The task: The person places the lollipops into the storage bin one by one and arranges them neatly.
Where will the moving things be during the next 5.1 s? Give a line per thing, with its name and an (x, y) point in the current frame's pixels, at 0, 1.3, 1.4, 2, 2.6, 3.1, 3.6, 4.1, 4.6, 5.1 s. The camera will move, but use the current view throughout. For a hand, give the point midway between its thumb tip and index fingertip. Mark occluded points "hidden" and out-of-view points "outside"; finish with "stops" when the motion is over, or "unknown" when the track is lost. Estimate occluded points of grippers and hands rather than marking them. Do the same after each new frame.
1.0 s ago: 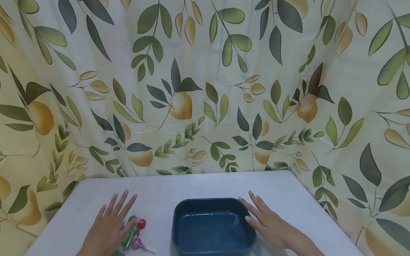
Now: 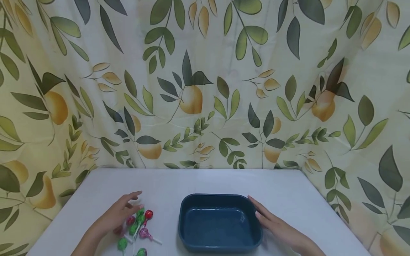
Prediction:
pink lollipop: (131, 220) (130, 220) (130, 221) (130, 221) (129, 219) (128, 214) (131, 207) (142, 203) (159, 196) (177, 196)
left hand: (151, 199) (140, 217) (139, 220) (140, 223) (138, 222) (138, 215) (142, 209) (153, 204) (170, 198) (187, 197)

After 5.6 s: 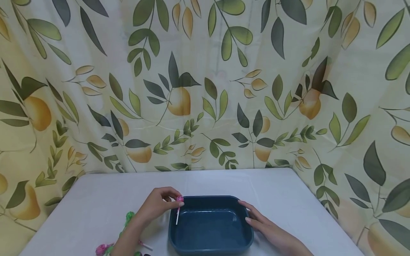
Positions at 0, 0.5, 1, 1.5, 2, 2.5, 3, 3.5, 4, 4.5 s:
pink lollipop: (180, 200) (187, 207) (187, 211) stops
left hand: (191, 200) (197, 208) (197, 212) (197, 212) (195, 212) (195, 211) (197, 210) (197, 212) (197, 210) (184, 204)

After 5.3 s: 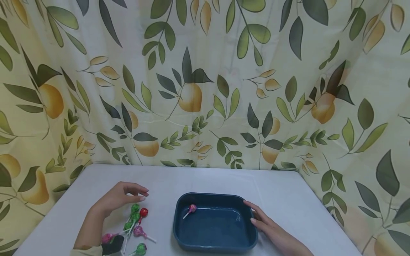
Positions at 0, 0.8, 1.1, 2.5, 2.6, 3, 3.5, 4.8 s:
green lollipop: (135, 208) (135, 208) (135, 207) (136, 205) (136, 204) (136, 193) (146, 181) (186, 199)
left hand: (154, 194) (146, 202) (146, 204) (146, 205) (146, 204) (146, 193) (156, 181) (195, 198)

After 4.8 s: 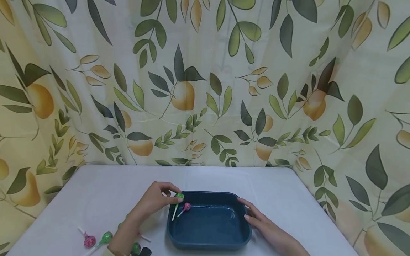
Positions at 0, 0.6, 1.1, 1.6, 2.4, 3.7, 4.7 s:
green lollipop: (179, 197) (190, 200) (192, 203) (194, 212) stops
left hand: (189, 196) (200, 199) (201, 203) (202, 206) (201, 207) (194, 206) (186, 205)

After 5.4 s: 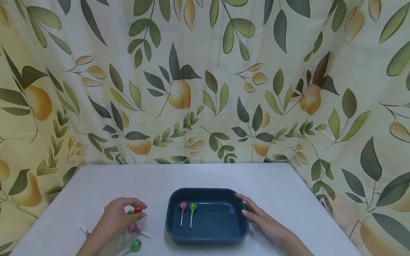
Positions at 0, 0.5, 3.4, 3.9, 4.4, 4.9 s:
pink lollipop: (89, 235) (89, 235) (86, 231) (100, 215) (120, 199) (140, 197)
left hand: (153, 211) (124, 221) (96, 235) (111, 213) (131, 199) (151, 197)

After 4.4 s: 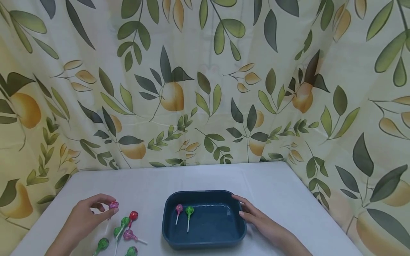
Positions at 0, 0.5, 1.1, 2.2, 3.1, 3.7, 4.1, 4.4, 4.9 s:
pink lollipop: (114, 206) (134, 202) (151, 198) (178, 198) (194, 203) (198, 205) stops
left hand: (126, 204) (146, 201) (162, 197) (189, 197) (205, 203) (208, 206) stops

